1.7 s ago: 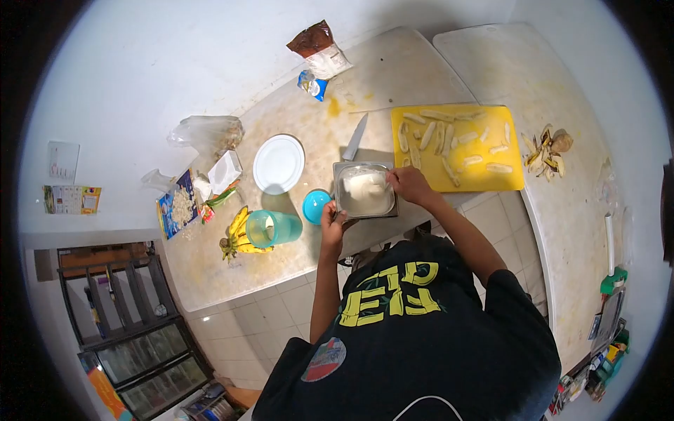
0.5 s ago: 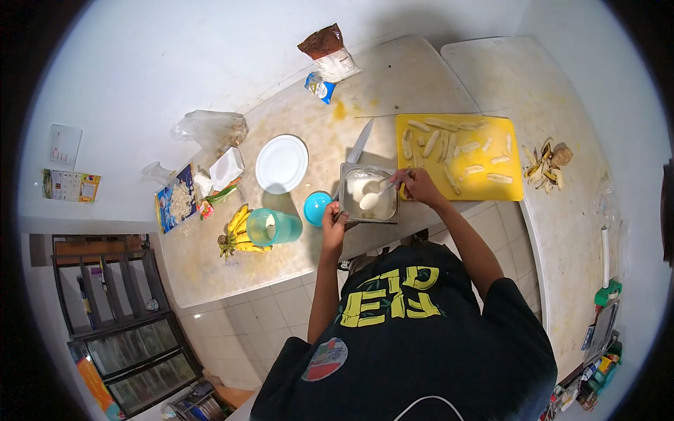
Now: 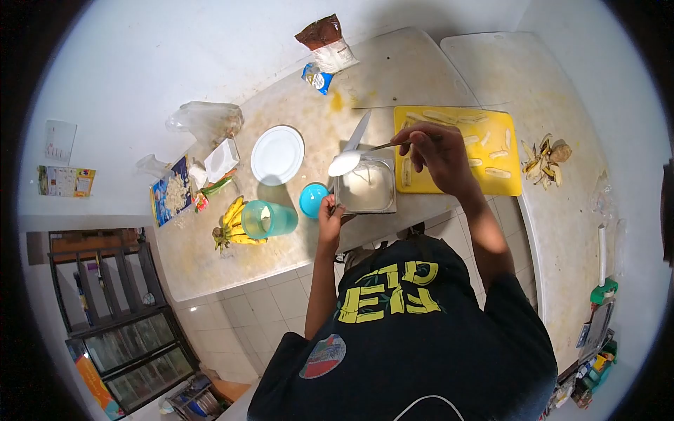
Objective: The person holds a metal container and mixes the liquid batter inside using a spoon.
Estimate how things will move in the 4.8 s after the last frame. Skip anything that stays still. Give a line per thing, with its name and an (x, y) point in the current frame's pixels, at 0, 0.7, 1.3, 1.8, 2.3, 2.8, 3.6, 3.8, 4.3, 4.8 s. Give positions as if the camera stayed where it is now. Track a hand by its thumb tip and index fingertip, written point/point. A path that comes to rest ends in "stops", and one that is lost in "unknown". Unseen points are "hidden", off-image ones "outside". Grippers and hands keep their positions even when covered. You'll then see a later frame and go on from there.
metal spoon: (369, 152) (380, 169) (382, 181) (375, 135) (378, 168) (386, 188) (365, 134) (370, 152) (387, 182) (366, 182)
right hand: (412, 134)/(397, 142) (391, 171)/(388, 170) (399, 164)/(393, 173) (424, 112)/(406, 122) (389, 167)/(384, 168) (394, 177)/(390, 183) (413, 115)/(397, 122) (403, 137)/(392, 143) (389, 172)/(391, 170) (368, 180)/(370, 177)

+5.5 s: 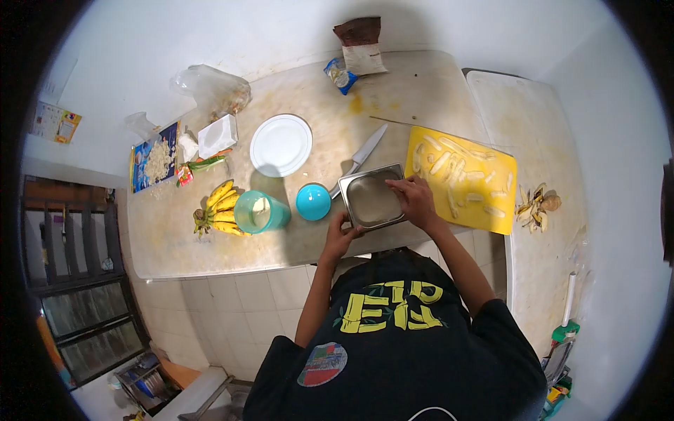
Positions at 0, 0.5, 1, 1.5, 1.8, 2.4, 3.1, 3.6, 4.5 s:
metal spoon: (388, 186) (384, 190) (375, 203) (371, 199) (376, 186) (379, 186) (395, 201) (392, 195) (401, 194)
right hand: (393, 194)/(389, 186) (393, 203)/(387, 196) (388, 211)/(380, 204) (385, 210)/(375, 204) (393, 198)/(382, 192) (399, 200)/(385, 193) (404, 202)/(401, 200) (415, 197)/(405, 195) (420, 205)/(415, 199)

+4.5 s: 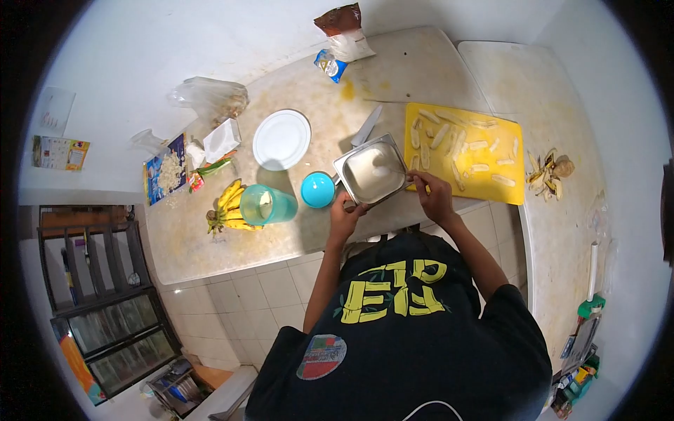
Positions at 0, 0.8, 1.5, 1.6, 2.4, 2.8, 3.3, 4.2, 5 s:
metal spoon: (396, 169) (401, 180) (399, 141) (403, 133) (404, 162) (402, 176) (391, 151) (406, 164) (393, 149)
right hand: (416, 179)/(412, 173) (410, 175)/(407, 177) (441, 145)/(426, 142) (449, 139)/(433, 134) (415, 162)/(412, 158) (410, 172)/(408, 172) (423, 147)/(411, 148) (411, 164)/(409, 159) (428, 145)/(415, 147)

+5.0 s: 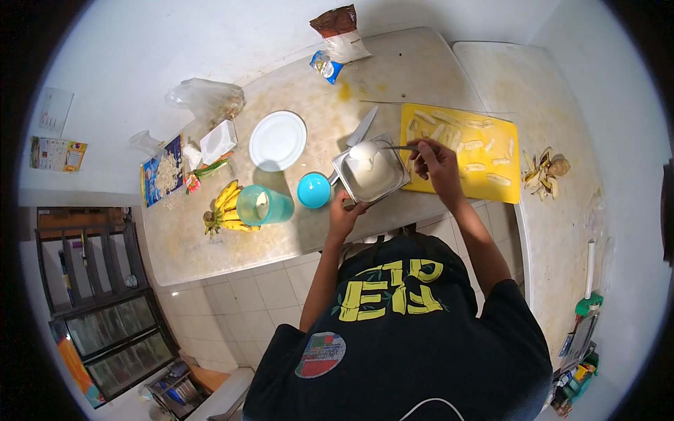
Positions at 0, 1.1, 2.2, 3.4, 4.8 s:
metal spoon: (388, 148) (404, 166) (394, 128) (390, 156) (401, 178)
right hand: (422, 144)/(409, 146) (407, 167)/(407, 164) (448, 133)/(432, 130) (424, 150)/(413, 153) (425, 187)/(422, 181)

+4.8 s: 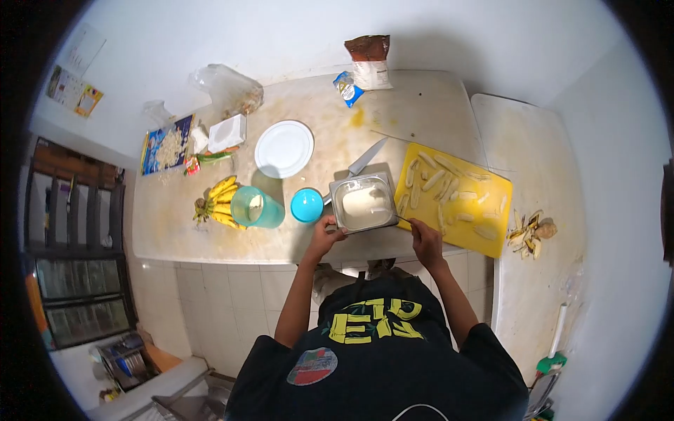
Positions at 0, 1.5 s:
left hand: (345, 229)/(340, 222) (345, 221)/(339, 199)

